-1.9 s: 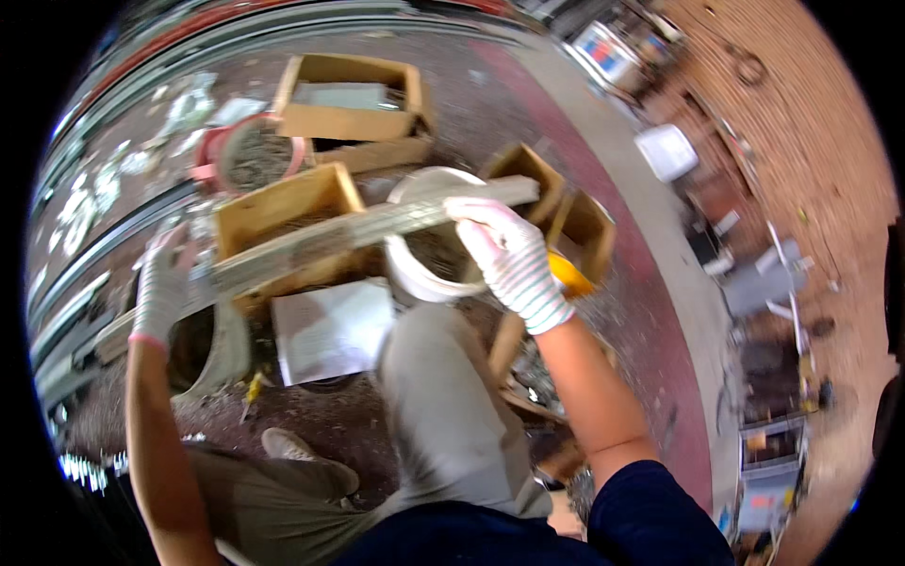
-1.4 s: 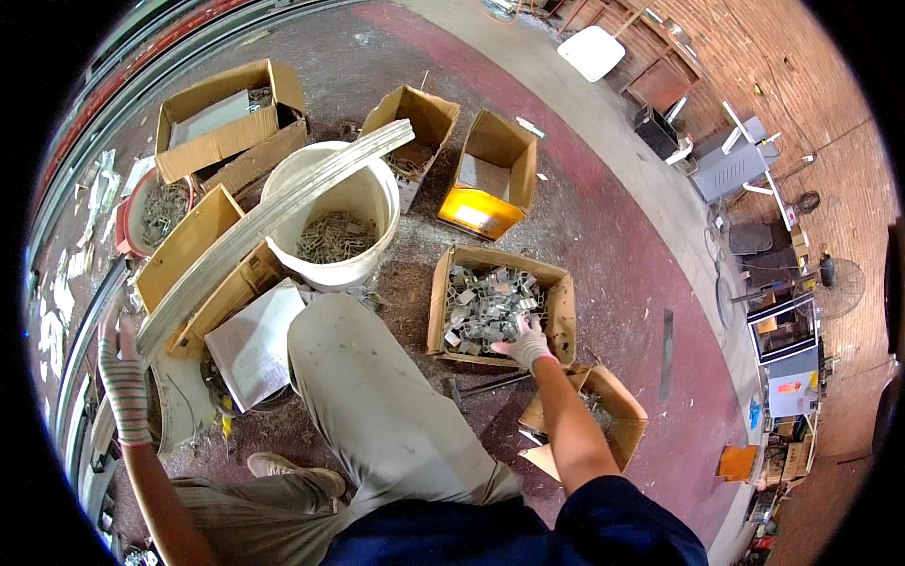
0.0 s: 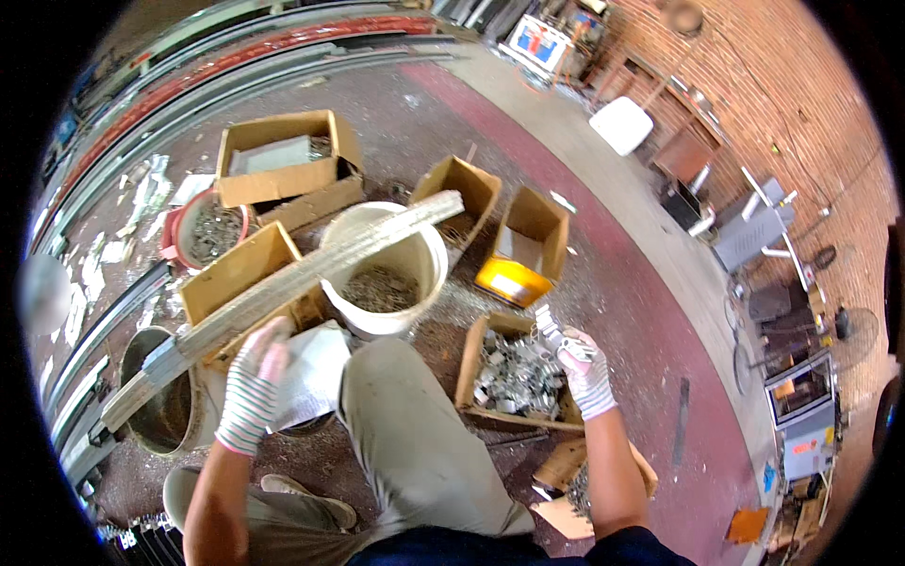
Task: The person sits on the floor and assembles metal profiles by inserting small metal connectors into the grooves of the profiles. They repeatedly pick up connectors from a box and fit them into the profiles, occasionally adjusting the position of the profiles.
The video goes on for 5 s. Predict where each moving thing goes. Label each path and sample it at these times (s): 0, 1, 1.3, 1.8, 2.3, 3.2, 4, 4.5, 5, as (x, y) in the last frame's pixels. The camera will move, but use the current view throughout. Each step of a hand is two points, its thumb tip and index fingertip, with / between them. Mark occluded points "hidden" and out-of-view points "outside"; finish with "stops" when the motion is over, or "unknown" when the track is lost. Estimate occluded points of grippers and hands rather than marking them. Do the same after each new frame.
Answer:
handful of metal connectors: (557, 337) (138, 331) (143, 326) (157, 330) (201, 310) (200, 297) (190, 295) (190, 289) (217, 285)
left hand: (282, 350)/(283, 325) (104, 322)/(112, 319) (110, 312)/(121, 310) (127, 311)/(137, 307) (203, 323)/(187, 302) (172, 301)/(177, 287) (162, 303)/(164, 292) (170, 301)/(146, 276) (196, 305)/(172, 278)
right hand: (561, 354)/(564, 333) (196, 329)/(181, 321) (205, 330)/(190, 329) (186, 320)/(177, 309) (179, 295)/(183, 294) (189, 275)/(192, 259) (182, 296)/(180, 251) (183, 267)/(192, 271) (199, 267)/(204, 266)

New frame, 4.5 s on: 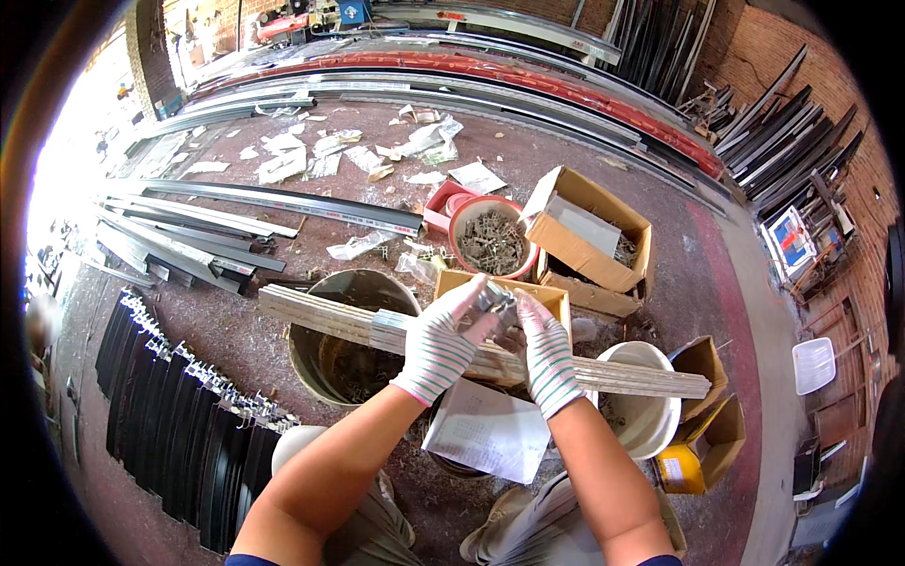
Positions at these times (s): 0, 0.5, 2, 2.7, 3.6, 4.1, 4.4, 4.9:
long bundle of metal profiles: (486, 362) (486, 362) (486, 362) (486, 362) (486, 362) (483, 350) (479, 346) (471, 344)
handful of metal connectors: (493, 307) (521, 327) (434, 297) (496, 317) (465, 349) hidden hidden hidden
left hand: (492, 318)/(486, 273) (511, 342)/(507, 298) (422, 275)/(433, 271) (471, 288)/(491, 282) (352, 242)/(390, 248) (385, 284)/(389, 286) (380, 308)/(379, 305) (363, 307)/(359, 300)
right hand: (524, 298)/(510, 296) (534, 309)/(525, 303) (469, 348)/(477, 333) (479, 333)/(510, 302) (511, 349)/(529, 360) (506, 355)/(507, 341) (497, 358)/(503, 340) (469, 356)/(478, 331)

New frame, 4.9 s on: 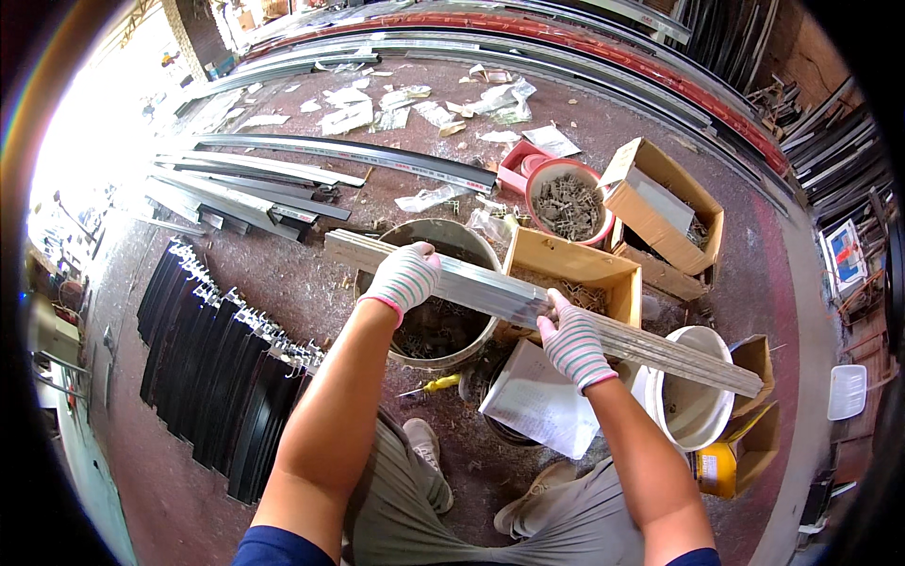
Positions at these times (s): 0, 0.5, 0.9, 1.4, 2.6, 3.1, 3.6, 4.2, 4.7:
long bundle of metal profiles: (537, 307) (536, 307) (535, 307) (520, 301) (529, 308) (530, 308) (534, 308) (564, 316) (556, 310)
left hand: (437, 258)/(431, 251) (432, 259)/(422, 250) (424, 262)/(421, 256) (409, 256)/(417, 258) (405, 250)/(395, 235) (439, 268)/(400, 225) (454, 261)/(422, 223) (484, 252)/(466, 221) (502, 236)/(504, 214)
right hand: (543, 318)/(553, 294) (524, 327)/(546, 295) (521, 329)/(545, 295) (509, 322)/(528, 284) (533, 307)/(536, 278) (533, 310)/(542, 280) (546, 309)/(554, 281) (706, 352)/(718, 331) (644, 555)/(653, 555)

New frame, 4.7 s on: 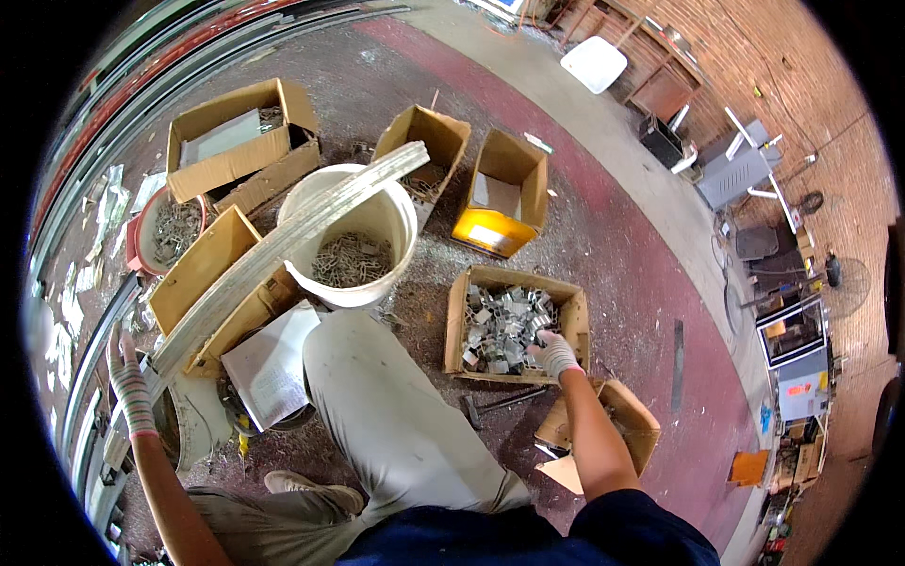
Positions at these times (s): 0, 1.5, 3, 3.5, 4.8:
handful of metal connectors: hidden (456, 271) (158, 315) (141, 312) (162, 305)
left hand: (124, 340)/(116, 324) (234, 347)/(226, 309) (173, 334)/(163, 316) (135, 335)/(146, 318) (92, 346)/(120, 341)
right hand: (525, 346)/(535, 335) (460, 308)/(454, 278) (160, 322)/(163, 282) (153, 336)/(129, 301) (163, 327)/(164, 280)

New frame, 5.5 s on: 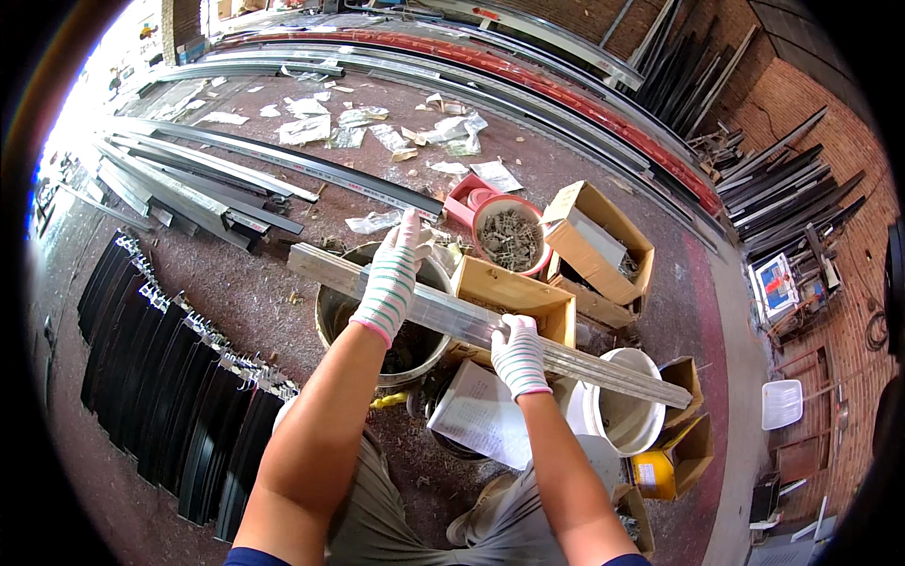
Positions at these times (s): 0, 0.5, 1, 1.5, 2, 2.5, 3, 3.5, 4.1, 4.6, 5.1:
small metal connector: hidden hidden hidden (624, 542) (609, 361) (513, 341) (513, 339) hidden hidden hidden hidden
left hand: (409, 209)/(422, 221) (439, 218)/(447, 228) (434, 245)/(436, 241) (476, 275)/(475, 268) (493, 251)/(500, 256) (468, 232)/(479, 240) (468, 239)/(477, 244) (338, 194)/(351, 198) (337, 258)/(328, 256) stops
right hand: (495, 332)/(508, 317) (584, 359)/(592, 339) (597, 539)/(603, 537) (628, 541)/(626, 541) (630, 350)/(615, 353) (528, 329)/(536, 341) (526, 342)/(522, 334) (521, 344)/(524, 332) (513, 346)/(526, 329) (512, 346)/(523, 331) (500, 342)/(511, 325)

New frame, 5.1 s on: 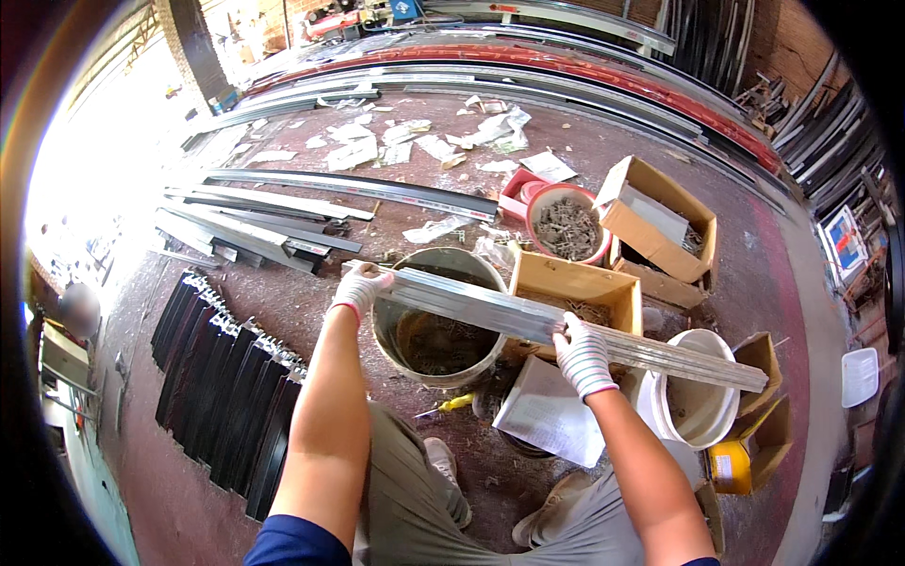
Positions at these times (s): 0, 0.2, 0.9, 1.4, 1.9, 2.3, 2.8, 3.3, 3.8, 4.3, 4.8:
long bundle of metal profiles: (549, 325) (551, 326) (569, 320) stops
handful of metal connectors: hidden hidden hidden hidden hidden hidden (667, 517) (665, 524) (711, 537) (710, 381) (561, 321)
left hand: (389, 276)/(378, 270) (391, 273)/(384, 273) (488, 287)/(480, 262) (498, 295)/(506, 280) (527, 320)/(544, 295) (563, 347)/(577, 323) (560, 349)/(572, 326) (571, 359)/(582, 337) (608, 394)/(616, 373) (681, 387)/(671, 351) (563, 291)/(556, 300)
right hand: (555, 335)/(566, 316) (557, 333)/(568, 317) (604, 310)/(616, 297) (734, 490)/(737, 486) (632, 538)/(655, 536) (648, 539)/(655, 536) (647, 531)/(667, 511) (653, 532)/(674, 514) (703, 537)/(720, 526) (700, 411)/(727, 347) (570, 339)/(581, 292)

